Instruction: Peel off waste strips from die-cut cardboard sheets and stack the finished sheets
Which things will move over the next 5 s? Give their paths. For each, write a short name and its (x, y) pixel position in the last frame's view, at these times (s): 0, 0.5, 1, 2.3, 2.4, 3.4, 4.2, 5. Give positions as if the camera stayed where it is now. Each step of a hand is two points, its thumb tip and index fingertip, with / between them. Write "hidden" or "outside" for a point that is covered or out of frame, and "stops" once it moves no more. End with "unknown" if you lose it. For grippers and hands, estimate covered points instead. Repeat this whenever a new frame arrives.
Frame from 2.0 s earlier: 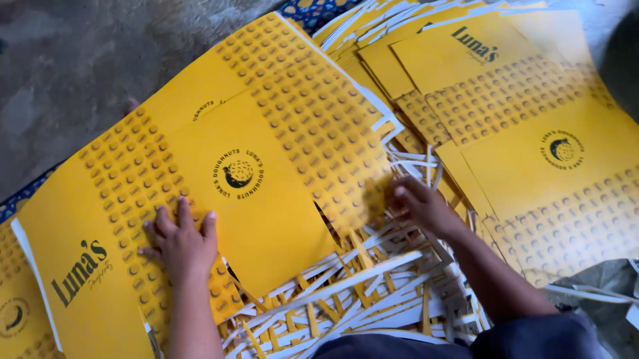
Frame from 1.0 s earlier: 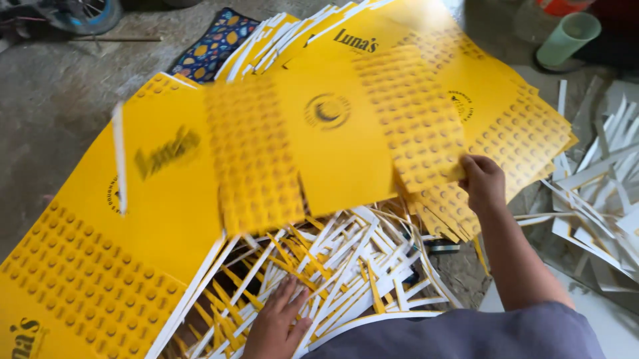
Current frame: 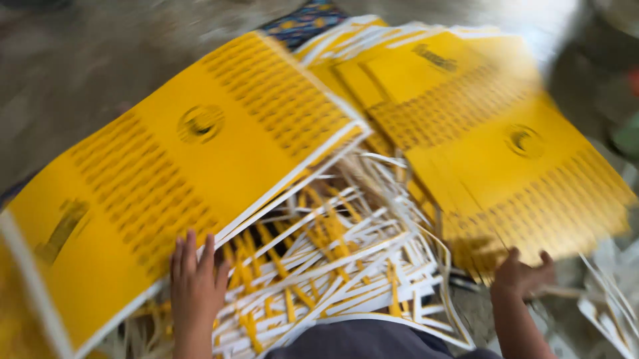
yellow printed cardboard sheet: (178, 160) (178, 160) (178, 160) (222, 166) (236, 159) (216, 164) (189, 164) (188, 163)
left hand: (229, 265)/(213, 239) (183, 287)/(169, 268) (160, 297)/(167, 274) outside (109, 337)/(119, 336) (94, 342)/(93, 330) outside/(33, 352) (99, 358)/(49, 354)
right hand: (518, 248)/(545, 253) (428, 208)/(445, 194) (323, 215)/(318, 216) (284, 186)/(281, 192) (288, 190)/(283, 189) (219, 323)/(187, 308) (170, 313)/(152, 290) (154, 310)/(140, 294)

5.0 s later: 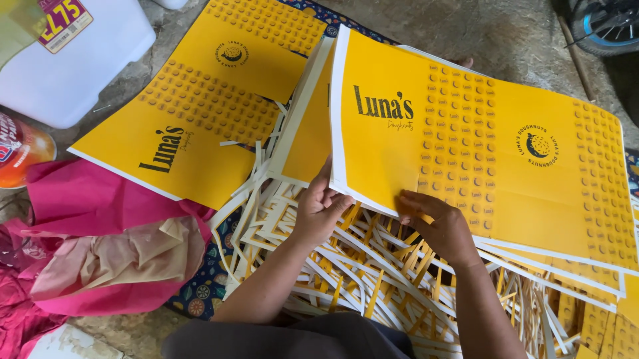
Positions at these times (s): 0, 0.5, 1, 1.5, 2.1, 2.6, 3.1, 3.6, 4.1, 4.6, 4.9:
yellow printed cardboard sheet: (489, 155) (491, 153) (529, 107) outside (512, 257) (509, 224) (507, 216) (517, 202) (526, 200) (527, 194) (533, 194)
yellow printed cardboard sheet: hidden hidden (460, 149) (499, 168) (457, 95) stops
white cardboard waste strip: hidden hidden hidden hidden hidden hidden hidden hidden (372, 237) (368, 218) (369, 219)
left hand: (349, 199)/(332, 157) (347, 192)/(342, 161) (333, 175)/(316, 142) (347, 176)/(331, 141) (341, 212)/(370, 193) (363, 252)/(357, 247) (346, 230)/(346, 239) (340, 226)/(347, 227) (370, 241)/(361, 217) (379, 251)/(356, 214) (377, 254)/(372, 219)
right hand: (398, 218)/(401, 196) (384, 211)/(397, 189) (555, 191)/(541, 192) outside outside (540, 353)/(535, 327) (467, 250)/(473, 226) (459, 214)/(469, 190) (467, 197)/(472, 177) (469, 181)/(477, 165) (473, 184)/(481, 169)

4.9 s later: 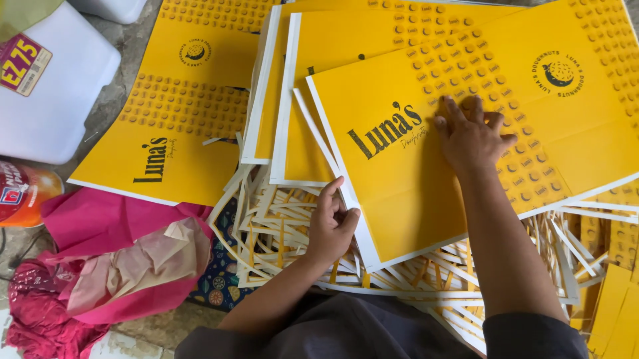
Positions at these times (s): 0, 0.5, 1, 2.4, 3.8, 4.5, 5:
yellow printed cardboard sheet: (509, 115) (509, 115) (509, 115) (509, 125) (468, 182) (445, 177) (428, 167)
white cardboard waste strip: (337, 179) (308, 187) (300, 186) (434, 229) (470, 290) (498, 335) outside
left hand: (353, 211)/(339, 178) (337, 220)/(326, 194) (323, 212)/(322, 195) (413, 127)/(402, 93) (430, 129)/(404, 84) (430, 123)/(409, 76) (423, 125)/(408, 74)
right hand: (444, 120)/(452, 101) (443, 113)/(450, 97) (453, 165)/(442, 161) (448, 232)/(430, 239) (506, 305)/(471, 301) (508, 336)/(502, 347) outside

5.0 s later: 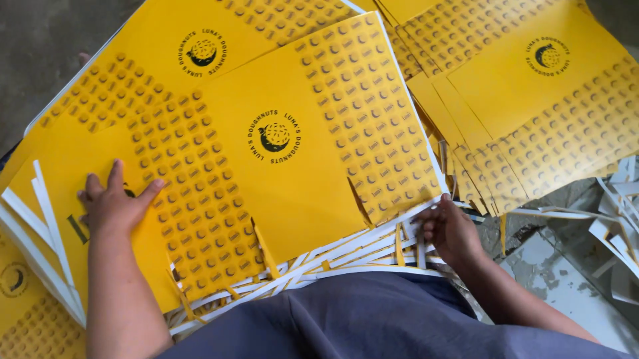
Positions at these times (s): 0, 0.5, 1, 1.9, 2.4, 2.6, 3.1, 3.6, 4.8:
white cardboard waste strip: (424, 207) (440, 205) (439, 201) (419, 149) (401, 114) (400, 112) (393, 89) (392, 86) hidden
left hand: (160, 182)/(116, 163) (159, 184)/(117, 163) (174, 179)/(149, 147) (307, 136)/(294, 107) (304, 138)/(291, 109) (304, 138)/(291, 109) (302, 138)/(289, 109) (300, 139)/(288, 111) (315, 160)/(303, 122)
right hand: (445, 197)/(436, 208) (440, 204)/(439, 215) (447, 197)/(439, 201) (422, 156)/(424, 165) (403, 116)/(399, 133) (397, 118)/(402, 132) (390, 95)/(392, 103) (389, 80)/(397, 87) (399, 130)/(401, 129)

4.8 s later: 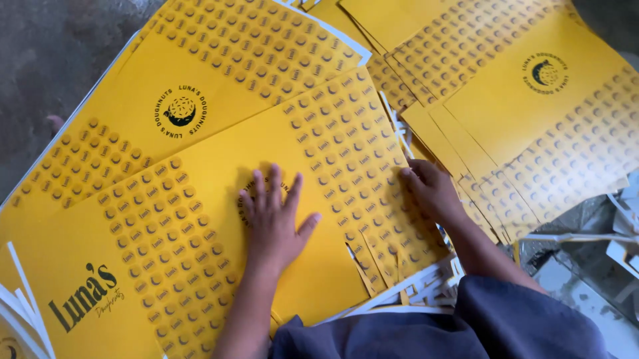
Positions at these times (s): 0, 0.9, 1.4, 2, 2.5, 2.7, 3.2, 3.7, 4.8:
yellow printed cardboard sheet: (222, 234) (567, 61) (490, 63) (473, 81) stops
yellow printed cardboard sheet: (148, 132) (148, 132) (148, 132) (148, 132) (148, 132) (148, 132) (148, 132) (169, 164) (174, 176)
left hand: (319, 216)/(302, 177) (407, 299)/(419, 272) (404, 294)/(416, 264) (267, 274)/(249, 248) (205, 322)/(156, 313) (201, 337)/(154, 327) (186, 350)/(162, 336) outside (188, 354)/(189, 333)
right hand: (404, 171)/(406, 166) (603, 186)/(596, 182) (563, 195)/(555, 202) (568, 228)/(596, 212) unknown

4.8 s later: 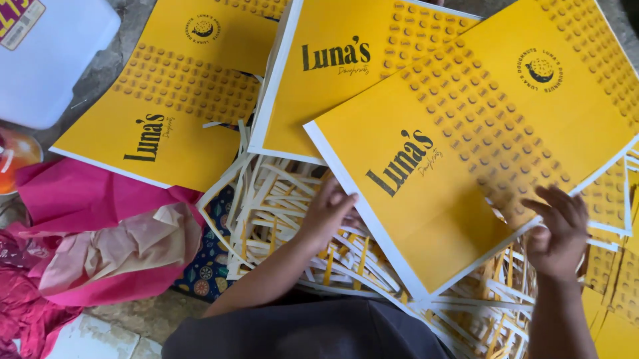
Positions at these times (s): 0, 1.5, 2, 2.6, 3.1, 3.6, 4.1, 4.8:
yellow printed cardboard sheet: (499, 120) (516, 134) (516, 134) (516, 134) (530, 141) (543, 141) (547, 144) (553, 145)
white cardboard waste strip: (364, 209) (356, 205) (350, 199) (344, 199) (365, 212) (360, 197) (340, 181) (344, 176)
left hand: (356, 196)/(347, 182) (346, 195)/(348, 202) (352, 199)/(349, 207) (357, 203)/(347, 218) (374, 217)/(356, 224) (368, 209)/(352, 218) (347, 202)/(343, 213) (357, 210)/(356, 216)
right hand: (540, 229)/(524, 202) (395, 143)/(401, 118) (397, 142)/(402, 119) (396, 134)/(404, 112) (453, 143)/(453, 128) (474, 140)/(481, 122) (476, 133)/(486, 114) (474, 129)/(485, 109)

